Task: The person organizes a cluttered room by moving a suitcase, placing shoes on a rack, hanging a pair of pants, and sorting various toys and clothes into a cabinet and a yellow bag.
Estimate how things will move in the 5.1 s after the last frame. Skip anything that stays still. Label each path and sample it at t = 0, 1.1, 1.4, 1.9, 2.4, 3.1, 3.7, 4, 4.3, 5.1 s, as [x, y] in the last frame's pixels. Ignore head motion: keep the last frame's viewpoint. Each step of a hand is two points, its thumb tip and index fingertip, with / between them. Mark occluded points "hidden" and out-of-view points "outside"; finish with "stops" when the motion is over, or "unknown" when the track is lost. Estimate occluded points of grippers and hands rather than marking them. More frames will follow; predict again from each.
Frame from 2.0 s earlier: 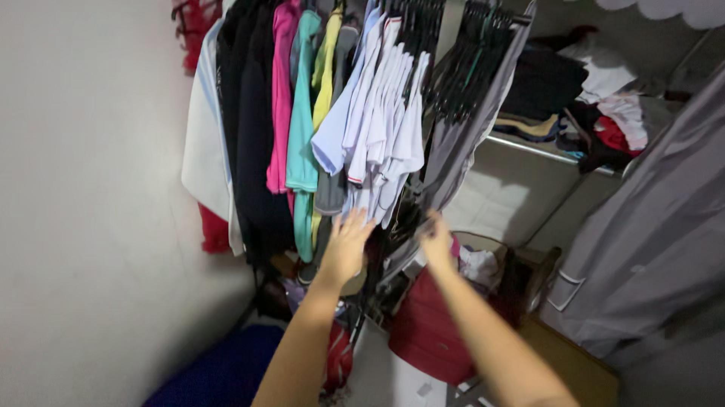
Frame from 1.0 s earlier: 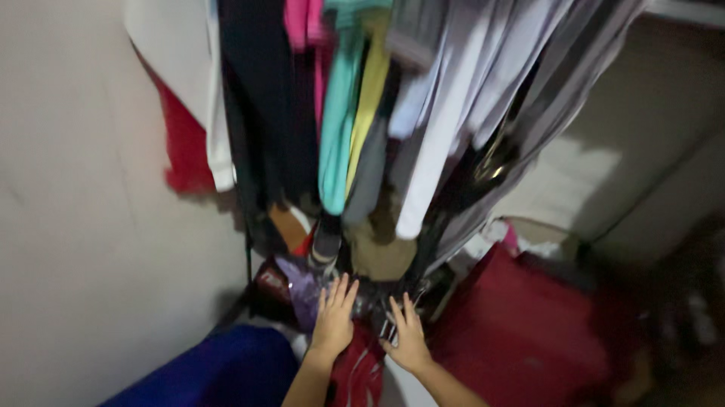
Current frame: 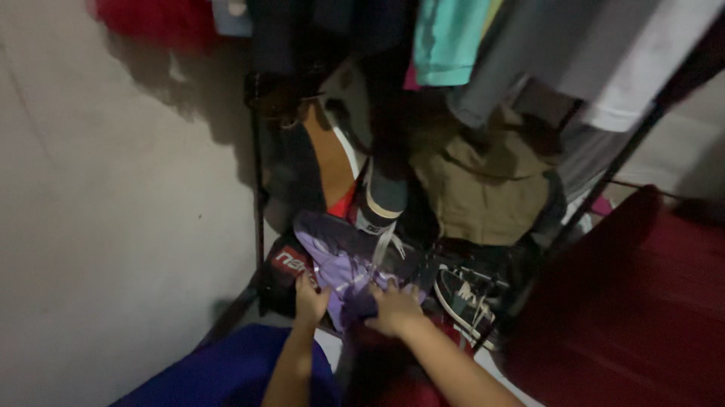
purple backpack: [346, 275] [339, 268] [291, 272] [304, 290] stops
red and black backpack: [391, 367] [380, 363] [376, 373] [399, 390] [417, 373] [428, 354] [407, 294] [397, 293] [400, 297] [384, 278]
white patterned cloth: hidden hidden hidden hidden hidden hidden [404, 393] [404, 393] [404, 393] outside
small beige plush toy: hidden hidden hidden hidden hidden hidden [376, 377] [376, 377] [376, 377] [347, 365]
left hand: [330, 283]/[306, 265] [311, 245]/[294, 247] [247, 258]/[235, 264] [379, 315]/[354, 282] [432, 388]/[416, 360] [407, 344]/[398, 318] [356, 305]/[333, 282] [377, 339]/[358, 309] [384, 317]/[385, 306] [335, 373]/[336, 349]
right hand: [367, 324]/[373, 284] [374, 381]/[375, 348] [370, 381]/[373, 349] [435, 370]/[462, 343] [448, 338]/[444, 322] [444, 383]/[453, 368] [406, 334]/[427, 316] [375, 342]/[410, 315] [382, 322]/[412, 297] [409, 400]/[409, 386]

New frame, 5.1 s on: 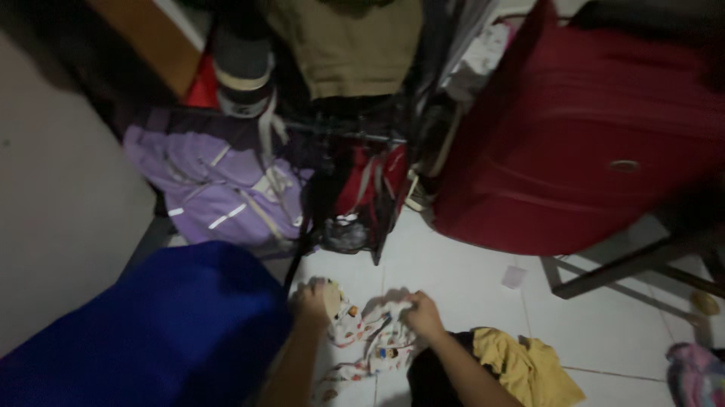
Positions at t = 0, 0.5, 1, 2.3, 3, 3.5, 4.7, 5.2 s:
olive green shorts: [349, 45] [349, 45] [349, 45] [454, 198] [660, 138] [653, 126] stops
gray sneaker with cream laces: [417, 192] [417, 192] [417, 192] [417, 192] [417, 192] [417, 192] [425, 210] [414, 278]
white patterned cloth: [372, 337] [482, 399] stops
small beige plush toy: [328, 298] [441, 301] hidden hidden hidden hidden hidden hidden
left hand: [329, 303]/[325, 280] [428, 313]/[419, 284] [524, 338]/[518, 303] [520, 180]/[505, 172] [428, 160]/[419, 113] [413, 165]/[408, 121] [418, 151]/[413, 110] [419, 146]/[416, 102]
right hand: [406, 314]/[405, 301] [484, 323]/[482, 300] outside/[691, 382] [503, 232]/[588, 163] [599, 59]/outside [463, 208]/[459, 190] [419, 227]/[424, 219] [427, 213]/[427, 216]

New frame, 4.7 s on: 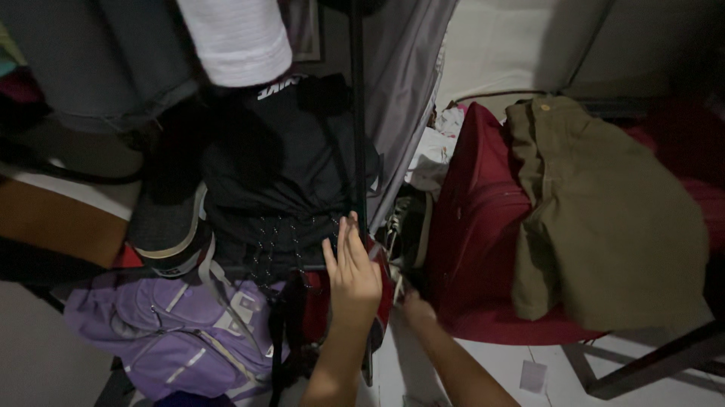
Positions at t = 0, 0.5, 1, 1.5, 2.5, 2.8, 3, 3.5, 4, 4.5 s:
gray sneaker with cream laces: [402, 288] [399, 370] [399, 370] [399, 370] outside outside outside [385, 404] outside [148, 338]
gray sneaker with cream laces: [406, 228] [406, 228] [403, 261] [400, 292] outside outside outside outside outside [297, 298]
left hand: [365, 259]/[349, 224] [365, 253]/[351, 216] [362, 252]/[353, 217] [363, 259]/[345, 223] outside outside outside outside outside outside
right hand: [398, 308]/[403, 297] [401, 295]/[403, 298] [389, 265]/[387, 251] [399, 323]/[405, 286] [499, 402]/[488, 379] outside outside outside outside outside

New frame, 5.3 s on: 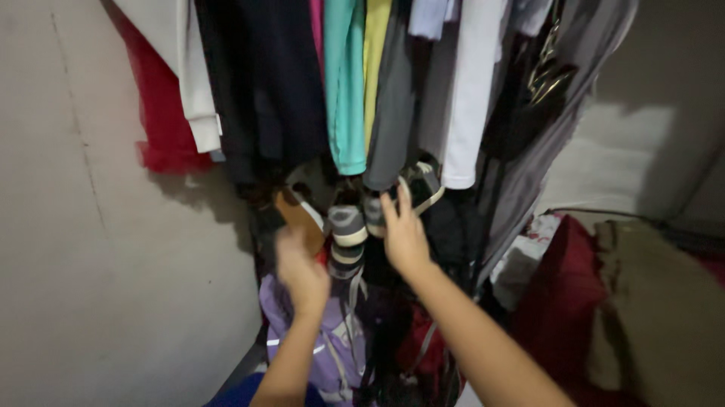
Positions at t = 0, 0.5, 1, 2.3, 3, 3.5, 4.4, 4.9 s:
gray sneaker with cream laces: [408, 194] [392, 217] [376, 220] [377, 226] stops
black, tan and white handbag: [294, 215] [290, 227] [282, 228] stops
red shoebox: [321, 256] [321, 256] [321, 256] [281, 259] [285, 286] [280, 269] stops
left hand: [311, 263]/[299, 234] [297, 246]/[284, 212] [268, 271]/[266, 241] [296, 264]/[281, 265] [301, 301]/[272, 295] [313, 309]/[280, 285] [343, 300]/[311, 271] [368, 301]/[353, 259]
right hand: [389, 228]/[384, 190] [378, 249]/[383, 216] [378, 258]/[390, 220] [365, 345]/[356, 320] [371, 350]/[361, 324] [368, 346]/[360, 317] [444, 397]/[428, 350] [474, 380]/[469, 328]

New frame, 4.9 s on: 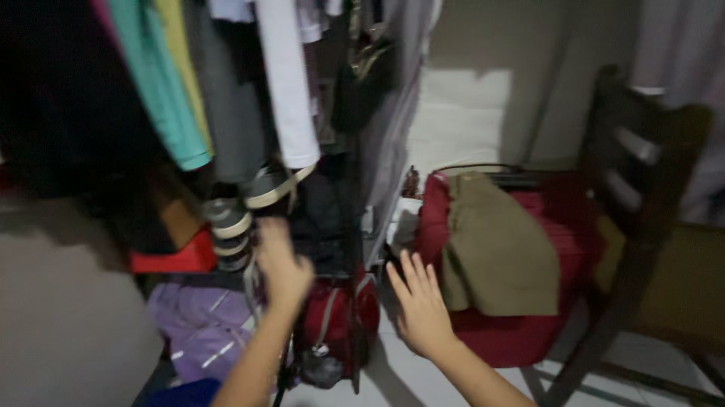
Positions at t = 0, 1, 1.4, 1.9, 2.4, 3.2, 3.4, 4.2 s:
olive green shorts: [498, 249] [490, 235] [480, 164] [548, 9] outside outside outside outside
left hand: [301, 258]/[278, 220] [464, 235]/[447, 217] [418, 153]/[404, 155] [454, 11]/[455, 13] outside outside outside outside
right hand: [402, 306]/[392, 263] [475, 193]/[469, 192] [503, 136]/[484, 117] outside outside outside outside outside

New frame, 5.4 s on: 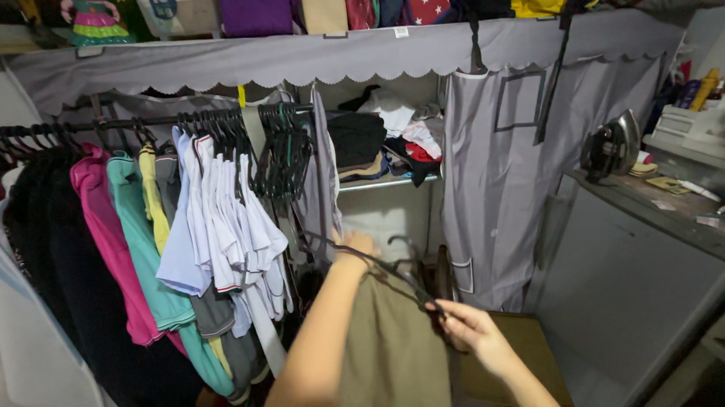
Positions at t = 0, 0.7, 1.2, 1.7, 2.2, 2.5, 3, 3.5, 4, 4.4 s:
olive green shorts: [391, 345] [371, 337] [322, 344] [256, 360] [188, 397] [200, 372] [106, 388] outside [71, 348] [136, 283]
black plastic hanger: [385, 267] [382, 264] [351, 274] [277, 266] [194, 271] [202, 263] [143, 283] outside [78, 240] [135, 196]
gray polo shirt: [187, 260] [187, 260] [187, 260] [187, 260] [187, 260] outside [64, 256] [9, 276] outside outside
yellow shirt: [153, 203] [153, 203] [153, 203] [153, 203] [153, 203] [25, 232] [66, 198] [41, 224] [34, 239] [56, 301]
mint green shirt: [145, 254] [145, 254] [145, 254] [145, 254] [145, 254] [145, 254] [5, 222] outside outside outside
bright pink shirt: [113, 243] [113, 243] [113, 243] [113, 243] [113, 243] [113, 243] [48, 219] [14, 228] [7, 233] [9, 240]
left hand: [376, 251]/[366, 246] [322, 284]/[321, 282] [378, 332]/[367, 313] [197, 318]/[188, 298] [107, 339]/[94, 310] [98, 248]/[85, 228] [93, 217]/[99, 221] [46, 255]/[71, 231] [55, 258]/[69, 233] [72, 272]/[68, 234]
right hand: [446, 322]/[430, 309] [442, 313]/[426, 300] [416, 318]/[398, 307] [352, 306]/[330, 298] [307, 302]/[284, 288] [305, 310]/[288, 288] [252, 341]/[233, 316] [111, 360]/[111, 316] [98, 273]/[109, 242] [135, 215]/[148, 194]

